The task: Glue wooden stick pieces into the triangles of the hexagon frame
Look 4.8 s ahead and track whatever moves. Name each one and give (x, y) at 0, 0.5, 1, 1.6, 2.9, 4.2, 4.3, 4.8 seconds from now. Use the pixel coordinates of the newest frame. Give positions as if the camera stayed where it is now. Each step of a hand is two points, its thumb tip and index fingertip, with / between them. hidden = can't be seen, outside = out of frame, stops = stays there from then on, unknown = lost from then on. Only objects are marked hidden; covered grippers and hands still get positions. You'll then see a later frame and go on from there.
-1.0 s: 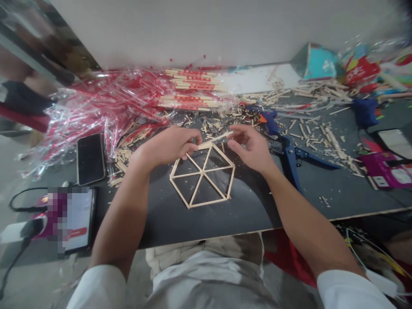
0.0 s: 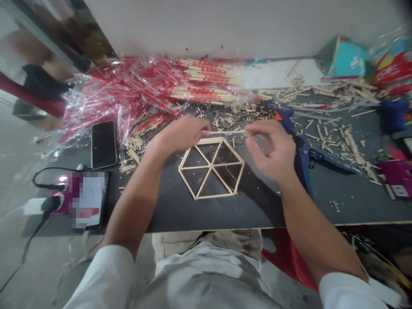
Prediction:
left hand: (204, 131)/(205, 136) (202, 138)/(203, 139) (197, 147)/(198, 142) (196, 152)/(200, 143) (194, 150)/(202, 146) (221, 144)/(218, 147) (220, 144)/(217, 147) (211, 130)/(211, 131)
right hand: (256, 142)/(250, 132) (236, 186)/(220, 181) (230, 143)/(223, 143) (232, 144)/(225, 145) stops

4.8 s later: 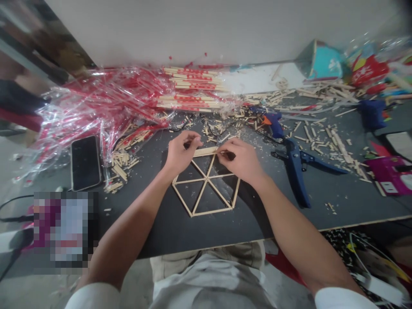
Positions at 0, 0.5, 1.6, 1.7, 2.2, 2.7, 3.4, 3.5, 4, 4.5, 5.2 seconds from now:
left hand: (200, 140)/(201, 141) (189, 127)/(187, 131) (210, 153)/(207, 159) (210, 153)/(207, 159) (210, 153)/(207, 159) (212, 154)/(208, 157) (209, 154)/(209, 152) (208, 154)/(208, 153) (209, 161)/(208, 164) stops
right hand: (220, 154)/(216, 156) (218, 153)/(215, 157) (217, 153)/(217, 154) (217, 153)/(217, 154) (217, 153)/(217, 154) (216, 154)/(216, 154) (214, 153)/(216, 154) (215, 153)/(216, 155) (217, 160)/(219, 161) (215, 162)/(219, 167) (215, 162)/(218, 167)

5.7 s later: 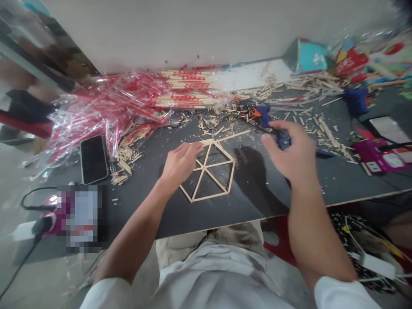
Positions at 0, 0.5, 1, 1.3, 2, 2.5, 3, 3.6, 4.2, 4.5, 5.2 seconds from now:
blue long-handled cutters: (284, 140) (286, 148) (265, 164) (231, 158) (220, 158) (221, 159) (220, 159) (218, 153) (279, 151) stops
thin wooden stick: (227, 137) (229, 131) (228, 130) (230, 126) (235, 133) (236, 134) (236, 133) (230, 126) hidden hidden (217, 132)
left hand: (200, 149)/(201, 149) (202, 150)/(202, 147) (201, 149)/(202, 151) (203, 149)/(203, 150) (205, 153)/(206, 156) (206, 153)/(205, 154) (207, 154)/(206, 154) (203, 150)/(201, 152) (198, 149)/(196, 152) stops
right hand: (265, 137)/(268, 127) (287, 163)/(307, 147) (276, 177)/(268, 177) (234, 172)/(230, 171) (222, 176)/(219, 177) (223, 176)/(218, 177) (223, 176)/(219, 180) (222, 167)/(228, 179) (270, 161)/(284, 161) (274, 160)/(295, 149) (217, 111)/(215, 117)

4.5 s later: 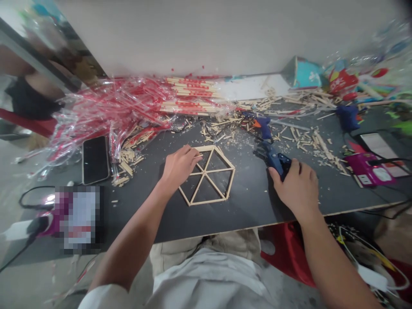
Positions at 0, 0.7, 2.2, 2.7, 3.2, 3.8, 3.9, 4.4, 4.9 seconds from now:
blue glue gun with orange trigger: (264, 125) (264, 125) (264, 125) (264, 125) (264, 125) (264, 125) (264, 125) (269, 118) (261, 109)
thin wooden stick: hidden (219, 138) (197, 144) (198, 142) (200, 140) (206, 138) (204, 136) (188, 139) (188, 139)
left hand: (199, 157)/(197, 158) (199, 155)/(198, 156) (131, 137)/(132, 134) unknown
right hand: (272, 168)/(293, 159) (219, 118)/(217, 124) (213, 144)/(209, 146) (214, 143)/(210, 145) (214, 142)/(210, 145) (213, 140)/(210, 142) (228, 132)/(226, 129) (267, 132)/(272, 124) (239, 125)/(254, 117)

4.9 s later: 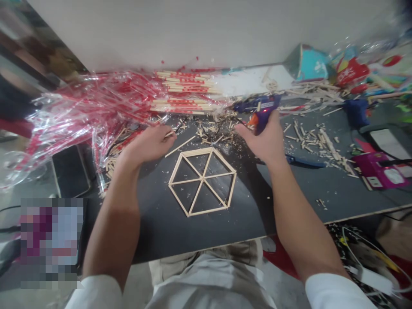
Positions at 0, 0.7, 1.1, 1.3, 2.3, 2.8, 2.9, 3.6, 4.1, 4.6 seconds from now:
blue glue gun with orange trigger: (263, 107) (217, 133) (238, 121) (240, 122) (244, 124) stops
thin wooden stick: (180, 146) (180, 146) (192, 139) (193, 141) (200, 154) (190, 157) (190, 156) (192, 154) (193, 154) (199, 153)
left hand: (170, 141)/(173, 142) (176, 140)/(182, 141) (189, 146)/(191, 151) (192, 152)/(196, 153) (194, 155)/(194, 156) (184, 151)/(186, 156) (184, 152)/(187, 156) (185, 150)/(184, 153) (187, 153)/(186, 155) (191, 157)/(186, 155)
right hand: (238, 125)/(254, 116) (219, 143)/(224, 141) (233, 134)/(241, 132) (236, 133)/(243, 129) (203, 155)/(203, 157) (192, 158)/(193, 159) (192, 157)/(193, 158) (200, 152)/(199, 157) (200, 154)/(198, 158) (208, 146)/(204, 152)

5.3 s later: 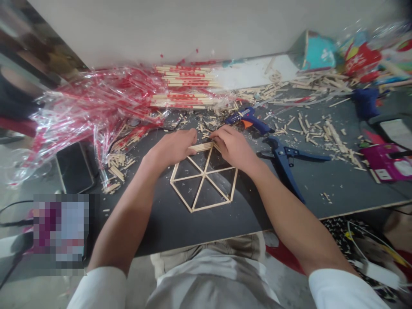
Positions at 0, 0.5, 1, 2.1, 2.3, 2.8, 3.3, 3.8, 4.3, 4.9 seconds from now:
hexagonal wooden stick frame: (204, 173) (196, 181) (202, 180) (202, 173) stops
left hand: (193, 150)/(192, 146) (185, 153)/(186, 151) (193, 154)/(193, 152) (195, 143)/(194, 149) (195, 145)/(193, 148) (196, 152)/(194, 148) (194, 150)/(192, 152) (194, 147)/(192, 150) (193, 148)/(191, 152) (191, 145)/(190, 147)
right hand: (216, 138)/(208, 141) (211, 146)/(207, 148) (225, 135)/(221, 135) (208, 150)/(204, 151) (207, 150)/(204, 151) (206, 149)/(203, 152) (212, 142)/(206, 145) (208, 146)/(207, 148) (205, 149)/(202, 150) (204, 150)/(201, 151)

